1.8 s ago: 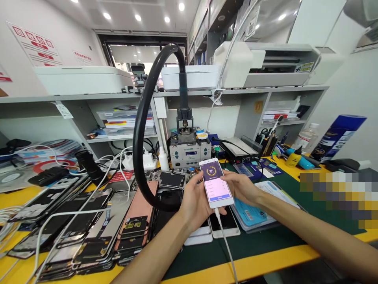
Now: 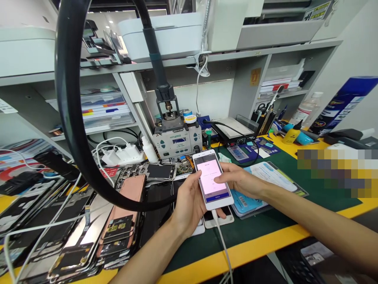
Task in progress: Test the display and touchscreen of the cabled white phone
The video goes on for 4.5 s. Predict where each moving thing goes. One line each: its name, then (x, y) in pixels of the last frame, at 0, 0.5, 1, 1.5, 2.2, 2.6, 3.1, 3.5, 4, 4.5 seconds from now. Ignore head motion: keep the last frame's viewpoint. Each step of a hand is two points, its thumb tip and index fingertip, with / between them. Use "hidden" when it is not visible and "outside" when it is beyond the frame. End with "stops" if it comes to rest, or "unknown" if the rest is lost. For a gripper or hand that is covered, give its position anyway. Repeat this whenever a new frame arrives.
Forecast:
left hand: (202, 171)/(214, 163) (202, 172)/(217, 167) (202, 172)/(218, 170) (201, 172)/(218, 171) (199, 168)/(215, 165) (200, 168)/(215, 167) (196, 168)/(216, 168) (196, 167)/(216, 167) stops
right hand: (214, 180)/(205, 172) (215, 190)/(204, 173) (218, 186)/(205, 172) (216, 180)/(204, 171) (218, 187)/(203, 171) (215, 181)/(205, 171) (220, 193)/(203, 170) (221, 195)/(202, 169) (216, 178)/(203, 169) (214, 165)/(202, 168)

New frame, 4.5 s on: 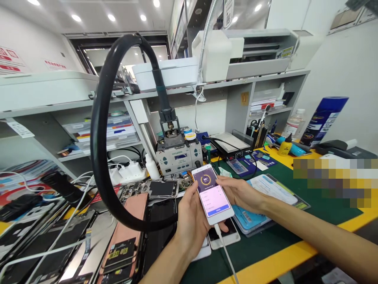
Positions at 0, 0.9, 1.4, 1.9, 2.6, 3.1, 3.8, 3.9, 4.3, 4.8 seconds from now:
left hand: (200, 182)/(215, 180) (203, 183)/(217, 181) (204, 183)/(216, 180) (206, 185)/(215, 181) (206, 186)/(215, 182) (205, 184)/(216, 182) (205, 185)/(216, 181) (205, 184)/(217, 181) (206, 186)/(216, 180) (206, 187)/(215, 182)
right hand: (215, 179)/(204, 182) (217, 197)/(206, 186) (217, 199)/(207, 187) (219, 199)/(207, 187) (222, 201)/(208, 188) (221, 197)/(207, 187) (218, 193)/(206, 186) (217, 191)/(206, 186) (215, 185)/(206, 186) (219, 193)/(205, 185)

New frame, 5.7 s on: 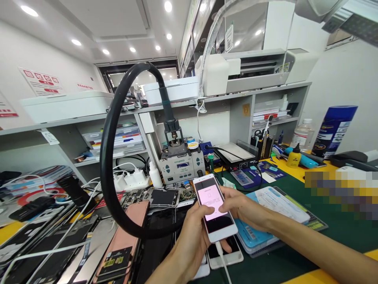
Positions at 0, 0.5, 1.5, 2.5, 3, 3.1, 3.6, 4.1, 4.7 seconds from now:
left hand: (213, 207)/(217, 197) (205, 196)/(218, 193) (203, 193)/(217, 191) (204, 194)/(219, 190) (203, 194)/(220, 189) (204, 194)/(220, 189) (204, 195)/(219, 190) (205, 195)/(219, 190) (208, 198)/(221, 194)
right hand: (222, 212)/(205, 196) (222, 207)/(205, 192) (218, 190)/(206, 193) (218, 192)/(203, 192) (218, 196)/(205, 194) (217, 191)/(205, 196) (217, 186)/(205, 195) (215, 192)/(208, 201) (218, 187)/(204, 196)

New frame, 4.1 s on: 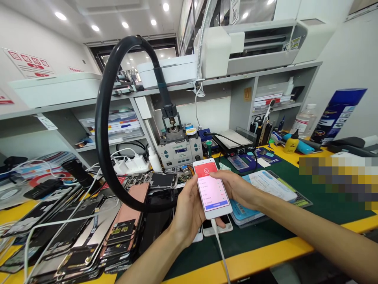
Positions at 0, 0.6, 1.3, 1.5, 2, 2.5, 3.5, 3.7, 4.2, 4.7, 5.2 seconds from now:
left hand: (200, 176)/(214, 172) (203, 179)/(215, 176) (203, 179)/(216, 178) (206, 180)/(216, 179) (208, 186)/(214, 177) (210, 192)/(213, 177) (204, 192)/(214, 178) (205, 191)/(214, 178) (207, 191)/(213, 177) (210, 199)/(211, 176) (208, 191)/(213, 178)
right hand: (210, 173)/(204, 182) (213, 169)/(200, 178) (213, 168)/(199, 175) (213, 168)/(199, 175) (213, 171)/(199, 176) (213, 171)/(200, 177) (211, 174)/(200, 182) (209, 176)/(202, 181) (211, 173)/(203, 184) (211, 173)/(202, 183) (213, 169)/(200, 177)

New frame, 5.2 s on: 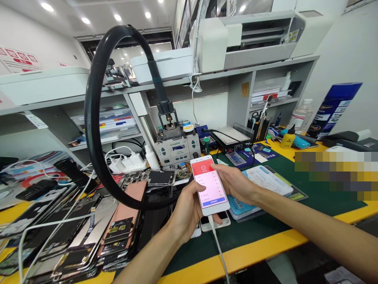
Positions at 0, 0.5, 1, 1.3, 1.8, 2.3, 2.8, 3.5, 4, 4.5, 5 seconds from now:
left hand: (205, 187)/(211, 174) (207, 184)/(211, 174) (200, 175)/(212, 172) (201, 177)/(213, 174) (202, 181)/(212, 174) (204, 187)/(211, 174) (206, 182)/(212, 174) (204, 181)/(213, 175) (208, 186)/(211, 174) (206, 184)/(211, 173) (204, 187)/(213, 174)

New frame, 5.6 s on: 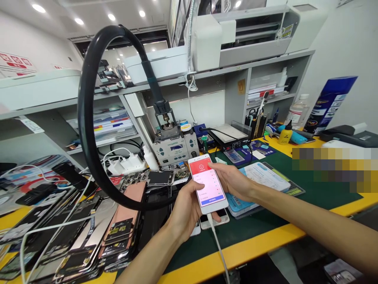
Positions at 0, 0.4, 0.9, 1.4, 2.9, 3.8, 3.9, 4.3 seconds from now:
left hand: (204, 183)/(210, 174) (210, 193)/(211, 177) (205, 181)/(211, 173) (210, 192)/(209, 173) (200, 177)/(210, 171) (203, 184)/(209, 172) (205, 188)/(208, 171) (205, 188)/(208, 172)
right hand: (207, 164)/(196, 175) (208, 164)/(195, 175) (208, 164)/(195, 176) (208, 164)/(196, 175) (206, 170)/(199, 177) (205, 177)/(199, 176) (205, 175)/(199, 176) (206, 173)/(199, 177)

